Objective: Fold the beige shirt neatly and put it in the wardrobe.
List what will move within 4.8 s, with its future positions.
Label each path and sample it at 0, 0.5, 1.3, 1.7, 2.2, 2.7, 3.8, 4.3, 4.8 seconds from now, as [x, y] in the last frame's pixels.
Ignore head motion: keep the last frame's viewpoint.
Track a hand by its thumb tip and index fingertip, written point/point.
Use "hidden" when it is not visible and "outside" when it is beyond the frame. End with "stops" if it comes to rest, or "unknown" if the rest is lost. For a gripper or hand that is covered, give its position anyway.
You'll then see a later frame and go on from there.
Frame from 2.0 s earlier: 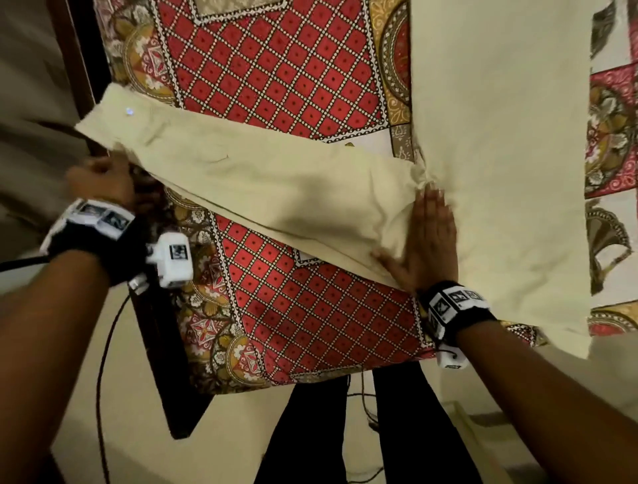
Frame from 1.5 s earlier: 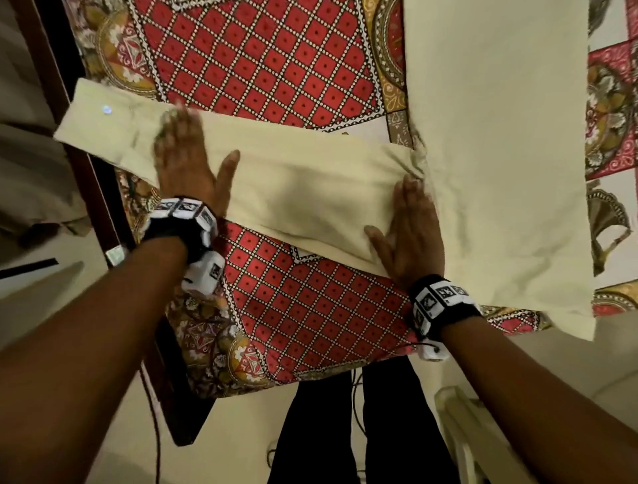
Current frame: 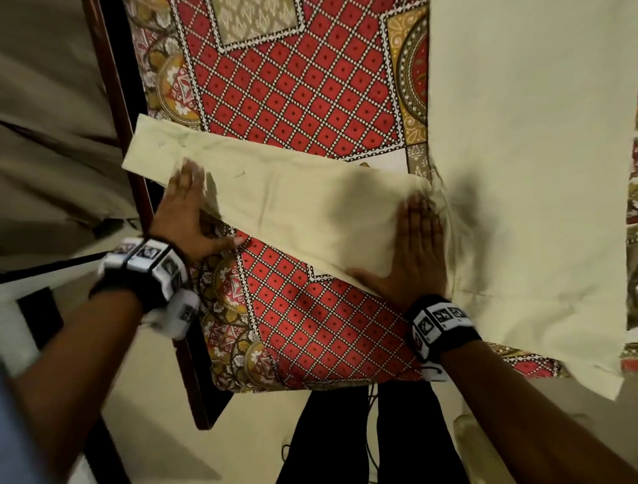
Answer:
beige shirt: [488, 190] [483, 183] [544, 163] [578, 142] [566, 123] [522, 117] [517, 131] [518, 166] [533, 186]
left hand: [244, 236]/[198, 169] [184, 172]/[185, 188] [418, 210]/[399, 170] [398, 276]/[436, 245] [458, 293]/[474, 277] [491, 285]/[500, 273] [487, 248]/[401, 219] [460, 330]/[467, 304] [438, 316]/[468, 288]
right hand: [351, 266]/[410, 205] [385, 304]/[393, 286] [402, 136]/[397, 113] [629, 26]/[619, 28] outside outside [522, 59]/outside [629, 298]/[597, 263] [616, 326]/[574, 312]

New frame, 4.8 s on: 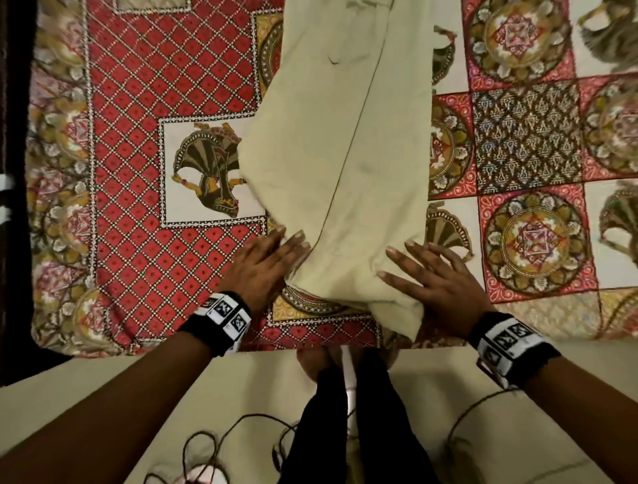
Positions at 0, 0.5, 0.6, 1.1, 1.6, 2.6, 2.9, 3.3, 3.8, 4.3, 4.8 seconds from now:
beige shirt: [349, 150] [342, 201] [346, 216] [359, 155] [357, 126] [351, 140] [350, 141] [380, 211] [367, 177] [358, 167] [350, 170]
left hand: [279, 272]/[304, 243] [281, 365]/[301, 347] [278, 391]/[301, 371] [292, 169]/[285, 167] [323, 196]/[323, 169] [302, 280]/[309, 233] [291, 273]/[300, 219] [312, 321]/[337, 294] [288, 123]/[294, 117] [348, 186]/[324, 156] [341, 186]/[299, 156]
right hand: [421, 287]/[384, 268] [421, 385]/[392, 351] [434, 396]/[412, 367] [426, 164]/[420, 151] [377, 190]/[376, 160] [389, 282]/[383, 240] [392, 262]/[385, 225] [456, 336]/[424, 317] [436, 122]/[423, 95] [362, 183]/[373, 148] [364, 181]/[390, 141]

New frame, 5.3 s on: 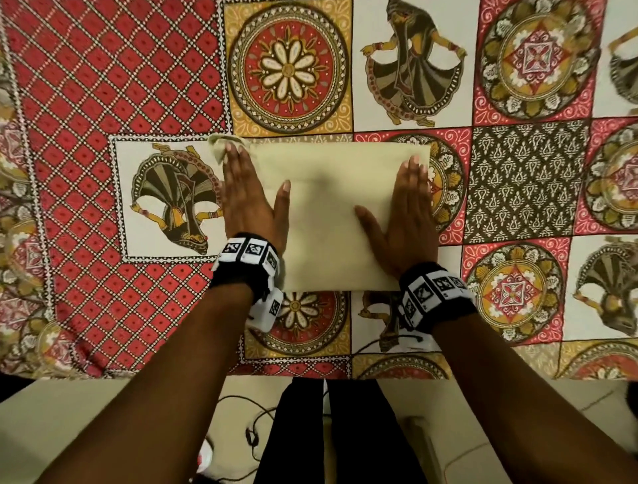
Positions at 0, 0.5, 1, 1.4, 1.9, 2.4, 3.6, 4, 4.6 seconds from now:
beige shirt: [329, 212] [344, 217] [334, 205] [335, 208] [313, 219] hidden hidden hidden hidden
left hand: [283, 181]/[237, 152] [275, 173]/[246, 174] [253, 156]/[250, 157] [268, 184]/[250, 179] [217, 181]/[222, 191] unknown
right hand: [362, 205]/[411, 166] [391, 191]/[414, 188] [404, 172]/[394, 186] [406, 190]/[411, 186] [391, 177]/[387, 169] unknown

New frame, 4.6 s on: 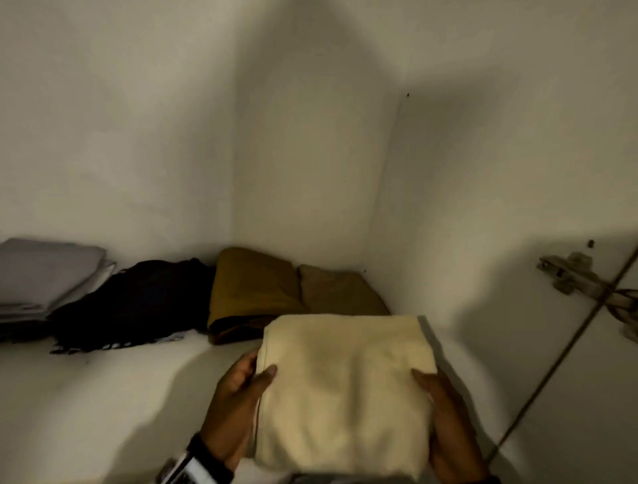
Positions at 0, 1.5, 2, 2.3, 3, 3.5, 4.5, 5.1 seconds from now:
beige shirt: [344, 392] [328, 282] [337, 279] [344, 264] [339, 292] [340, 287] [344, 286] [337, 295]
left hand: [273, 364]/[271, 345] [305, 270]/[296, 266] [311, 268]/[312, 261] [325, 251]/[324, 229] [337, 312]/[306, 304] [313, 292]/[311, 293] [315, 290]/[319, 286] [321, 302]/[314, 264]
right hand: [414, 377]/[407, 377] [370, 303]/[372, 296] [355, 289]/[356, 295] [357, 266]/[348, 269] [367, 283]/[374, 288] [360, 296]/[359, 294] [369, 302]/[371, 293] [338, 303]/[358, 273]

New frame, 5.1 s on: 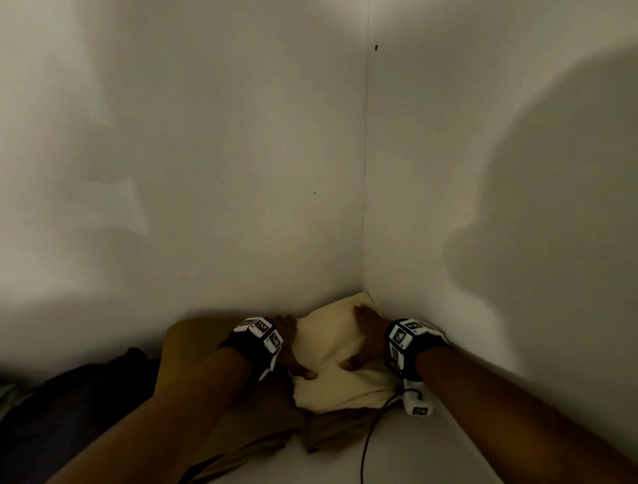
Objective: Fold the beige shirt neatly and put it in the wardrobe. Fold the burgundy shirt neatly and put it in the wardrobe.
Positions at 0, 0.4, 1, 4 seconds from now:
beige shirt: [337, 354] [338, 354] [402, 433] hidden
left hand: [316, 375]/[298, 309] [320, 418]/[312, 333] outside/[441, 482] unknown
right hand: [340, 365]/[360, 305] [362, 380]/[383, 337] outside/[476, 465] unknown

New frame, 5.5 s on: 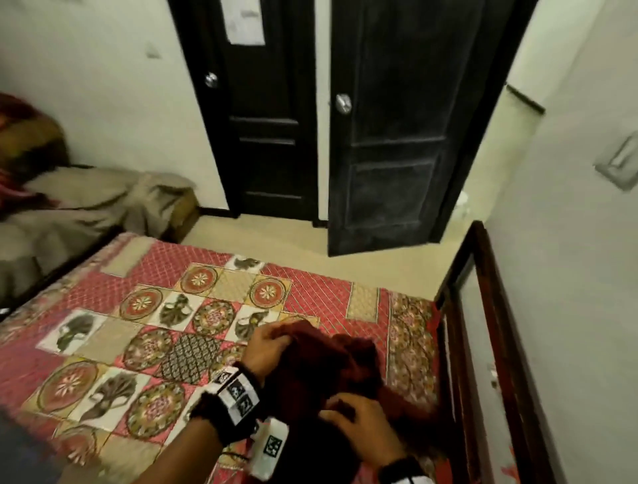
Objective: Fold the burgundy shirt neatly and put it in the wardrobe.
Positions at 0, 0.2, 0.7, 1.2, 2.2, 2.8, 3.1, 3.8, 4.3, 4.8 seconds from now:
burgundy shirt: [324, 394] [296, 406] [264, 373] [248, 289] outside outside [12, 313] outside outside outside
left hand: [292, 343]/[307, 332] [278, 352]/[301, 338] [204, 350]/[197, 350] [88, 369]/[107, 354] outside outside outside outside outside outside
right hand: [317, 417]/[321, 405] [302, 379]/[315, 311] [292, 257]/[251, 247] [257, 112]/[212, 103] outside [37, 237]/[24, 229] [104, 244]/[97, 241] [83, 242]/[59, 224] [17, 230]/outside [85, 160]/[95, 157]

